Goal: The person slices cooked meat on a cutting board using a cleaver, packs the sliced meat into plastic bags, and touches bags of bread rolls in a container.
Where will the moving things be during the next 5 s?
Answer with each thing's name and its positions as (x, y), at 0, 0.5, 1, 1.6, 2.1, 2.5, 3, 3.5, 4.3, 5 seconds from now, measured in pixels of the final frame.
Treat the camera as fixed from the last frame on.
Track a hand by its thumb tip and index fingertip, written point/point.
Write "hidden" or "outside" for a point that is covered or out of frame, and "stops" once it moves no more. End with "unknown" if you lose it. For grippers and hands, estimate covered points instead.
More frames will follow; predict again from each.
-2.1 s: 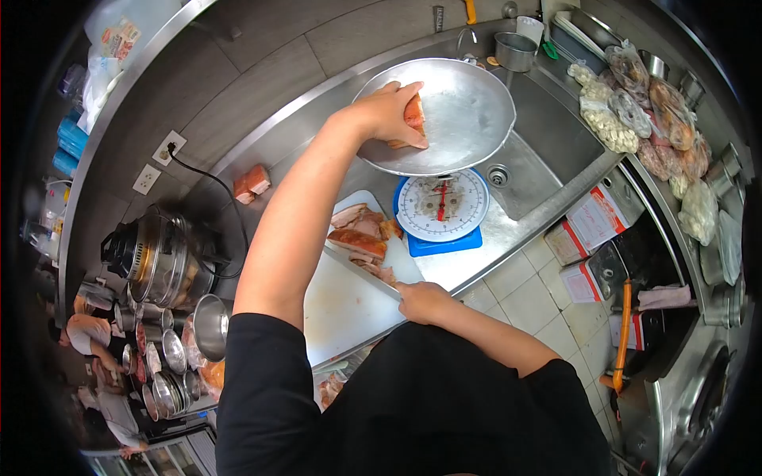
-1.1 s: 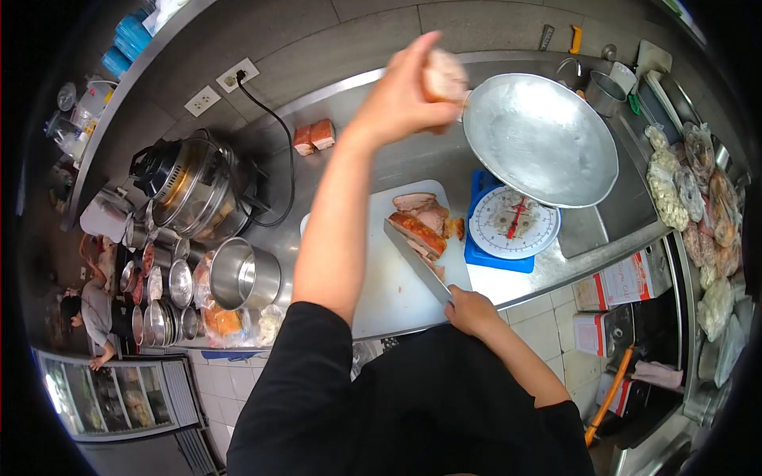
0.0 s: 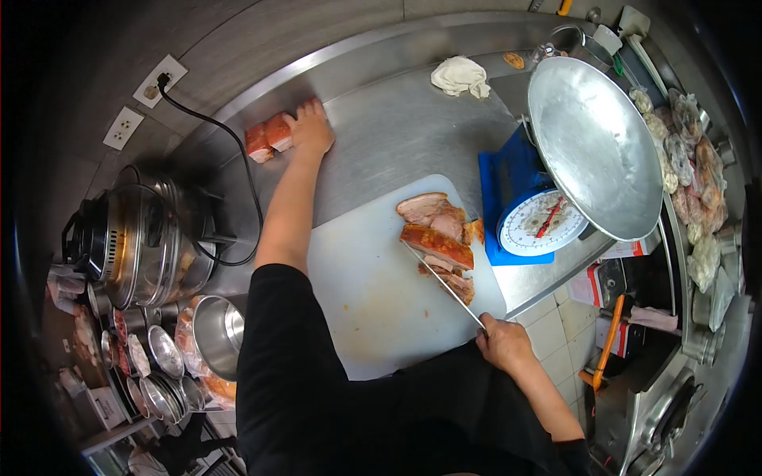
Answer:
steel cleaver: (445, 286) (445, 285) (446, 282) (464, 294) (515, 282) (494, 296) (451, 289) (453, 289) (450, 289) (448, 294)
pork belly block with red skin: (329, 131) (324, 122) (302, 130) stops
roast pork strip with golden crust: (438, 245) (438, 245) (438, 245) (438, 245) (441, 246) (378, 261) (362, 275) (380, 289) (385, 306) (389, 316)
left hand: (326, 126)/(317, 99) (322, 130)/(316, 100) (343, 198)/(324, 181) (382, 262)/(377, 245) (422, 268)/(427, 242) (374, 275)/(380, 268) (356, 304)/(346, 289) (369, 312)/(357, 294) (377, 330)/(359, 314) (379, 338)/(367, 320)
right hand: (481, 332)/(487, 326) (480, 333)/(485, 327) (484, 330)/(486, 319) (498, 342)/(502, 332) (522, 340)/(526, 331) (521, 345)/(525, 334) (485, 329)/(490, 317) stops

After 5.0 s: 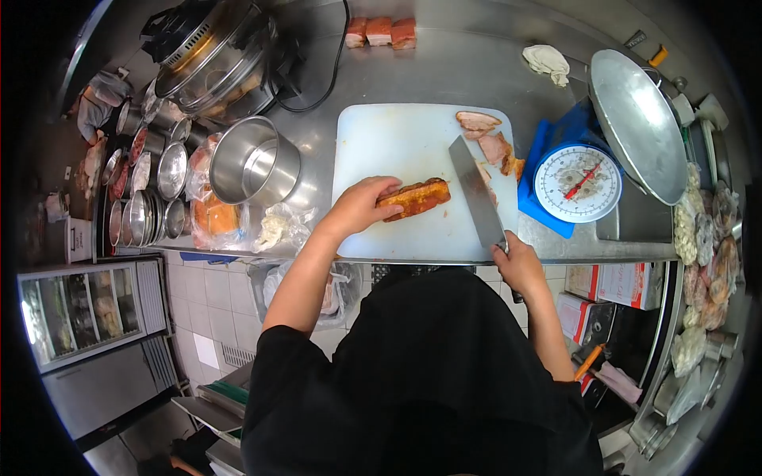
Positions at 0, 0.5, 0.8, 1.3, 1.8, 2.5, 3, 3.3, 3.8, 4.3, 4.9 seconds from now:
steel cleaver: (477, 195) (446, 210) (443, 212) (429, 190) (419, 182) (510, 157) (497, 191) (471, 210) (473, 210) (479, 220) (462, 195)
roast pork strip with golden crust: (412, 200) (423, 202) (422, 201) (421, 200) (419, 197) (391, 166) stops
small roast pork piece: hidden hidden hidden hidden hidden (445, 187) (435, 196) (437, 207) (454, 210) stops
left hand: (399, 202)/(396, 182) (413, 210)/(412, 188) (413, 208)/(413, 188) (414, 210)/(411, 193) (413, 207)/(410, 191) (435, 182)/(436, 160) (425, 208)/(430, 188) (438, 215)/(434, 203) (451, 201)/(445, 182) (449, 202)/(448, 188) (449, 203)/(448, 189)
right hand: (494, 245)/(501, 239) (476, 264)/(489, 257) (473, 266)/(486, 259) (459, 238)/(470, 232) (448, 225)/(454, 220) (515, 220)/(519, 215) (506, 251)/(512, 249) (485, 258)/(498, 255) (491, 264)/(501, 253) (507, 283)/(517, 269) (486, 257)/(498, 245)

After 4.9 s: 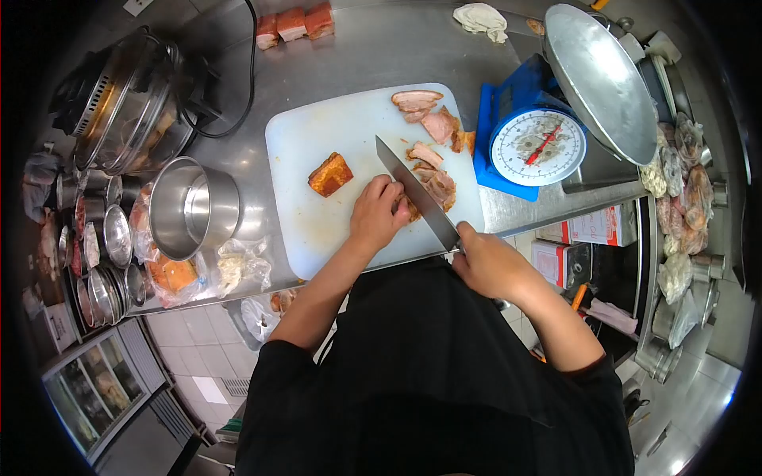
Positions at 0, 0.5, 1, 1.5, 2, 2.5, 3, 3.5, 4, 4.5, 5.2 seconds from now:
steel cleaver: (417, 194) (417, 195) (410, 190) (392, 169) (401, 177) (413, 167) (411, 174) (412, 172) (414, 172) (417, 171) (438, 204)
small roast pork piece: (407, 206) (407, 207) (408, 207) (399, 194) (389, 190) (391, 205) (383, 208) (382, 215) (384, 216) (403, 201) (415, 209)
left hand: (403, 200)/(399, 185) (404, 201)/(399, 186) (403, 203)/(400, 188) (394, 185)/(388, 172) (479, 36)/(481, 2) (395, 172)/(397, 155) (376, 216)/(374, 201) (376, 226)/(371, 209) (382, 226)/(378, 199) (388, 192)/(386, 169) (399, 191)/(403, 180)
right hand: (457, 257)/(467, 240) (457, 253)/(460, 229) (439, 247)/(443, 231) (426, 226)/(431, 215) (428, 227)/(432, 217) (447, 215)/(441, 203) (447, 224)/(449, 212) (449, 225)/(452, 214) (447, 225)/(452, 211) (451, 223)/(455, 209) (474, 257)/(478, 245)

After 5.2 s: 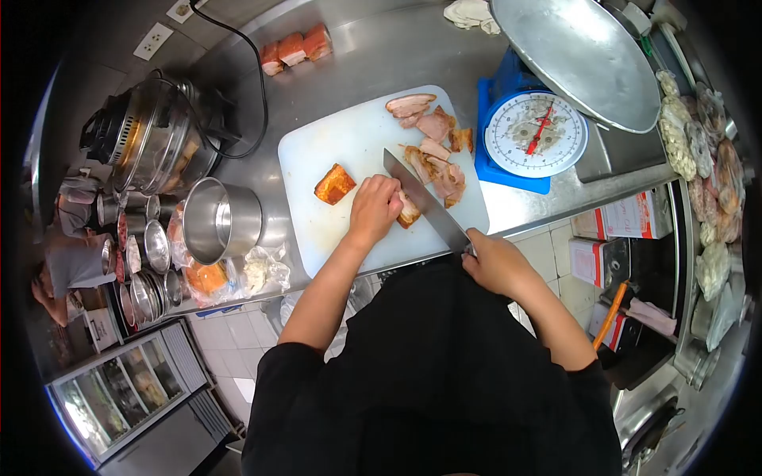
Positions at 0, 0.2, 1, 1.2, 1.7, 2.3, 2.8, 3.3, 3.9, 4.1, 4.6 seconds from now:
steel cleaver: (426, 203) (427, 206) (414, 172) (421, 172) (417, 173) (408, 182) (398, 197) (393, 201) (362, 166) (386, 192) (370, 175)
roast pork strip with golden crust: (335, 184) (335, 184) (335, 184) (335, 184) (354, 192) (376, 199) stops
small roast pork piece: (405, 209) (405, 209) (402, 217) (355, 247) (310, 249) stops
left hand: (394, 194)/(397, 183) (395, 195)/(398, 183) (391, 205)/(395, 195) (349, 227)/(349, 221) (363, 200)/(345, 189) (376, 190)/(364, 180) (372, 185)/(367, 182) stops
right hand: (466, 254)/(472, 242) (467, 260)/(472, 242) (445, 215)/(445, 201) (450, 218)/(451, 204) (448, 222)/(452, 204) (448, 232)/(453, 215) (446, 247)/(454, 235) (435, 251)/(445, 241) (398, 211)/(408, 205) (422, 239)/(431, 227) (405, 224)/(414, 216)

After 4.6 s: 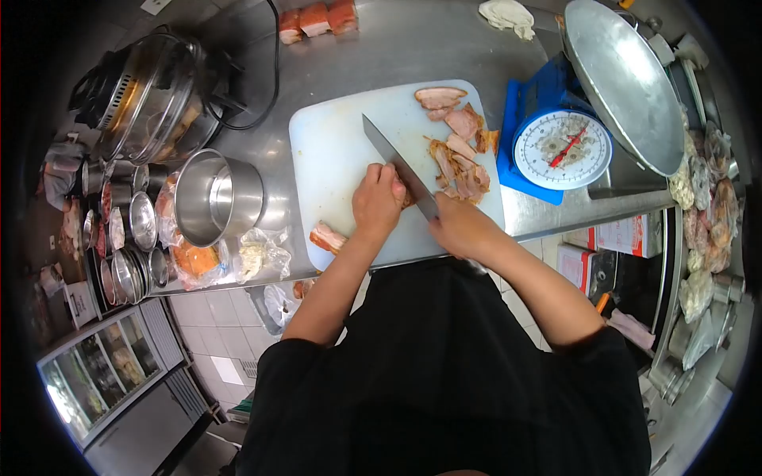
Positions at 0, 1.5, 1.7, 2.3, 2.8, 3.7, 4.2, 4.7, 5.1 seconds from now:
steel cleaver: (400, 168) (442, 173) (445, 177) (437, 171) (422, 151) (432, 167) stops
roast pork strip with golden crust: (404, 195) (417, 181) (419, 182) (419, 180) (408, 189) (381, 199) (386, 215) (388, 215) (405, 214)
left hand: (398, 181)/(393, 168) (413, 167)/(408, 161) (412, 167)/(410, 160) (412, 167)/(410, 159) (401, 180)/(399, 164) (375, 215)/(372, 202) (383, 232)/(379, 211) (381, 226)/(376, 209) (408, 235)/(402, 217)
right hand: (434, 224)/(441, 216) (471, 228)/(473, 205) (479, 232)/(481, 210) (475, 219)/(474, 203) (451, 198)/(453, 190) (463, 218)/(465, 206) stops

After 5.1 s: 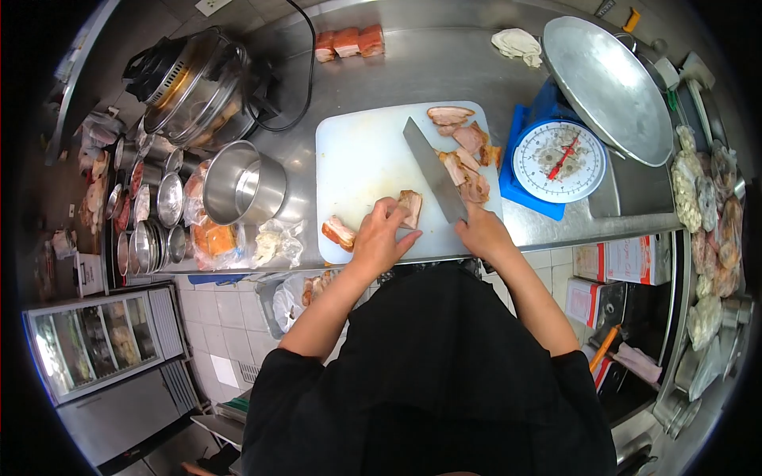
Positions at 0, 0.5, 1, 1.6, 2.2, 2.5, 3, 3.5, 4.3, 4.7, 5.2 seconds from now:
steel cleaver: (435, 171) (432, 186) (426, 203) (420, 197) (404, 179) (404, 177) (418, 189) (395, 166) (434, 170) stops
roast pork strip with golden crust: (408, 208) (417, 204) (417, 204) (414, 201) (416, 201) (411, 198) (411, 198) (415, 205) (398, 191) (364, 191) (365, 195)
left hand: (410, 230)/(406, 212) (411, 195)/(404, 186) (406, 193)/(404, 184) (407, 191)/(402, 184) (409, 192)/(403, 184) (396, 169)/(392, 168) (431, 132)/(432, 112) (412, 195)/(409, 190) (399, 199)/(401, 181) (355, 201)/(354, 177) (328, 242)/(334, 220)
right hand: (461, 220)/(465, 208) (464, 235)/(470, 226) (465, 253)/(474, 245) (461, 250)/(468, 241) (442, 226)/(446, 217) (444, 223)/(447, 212) (447, 216)/(450, 208) (433, 209)/(436, 204) (461, 216)/(465, 205) stops

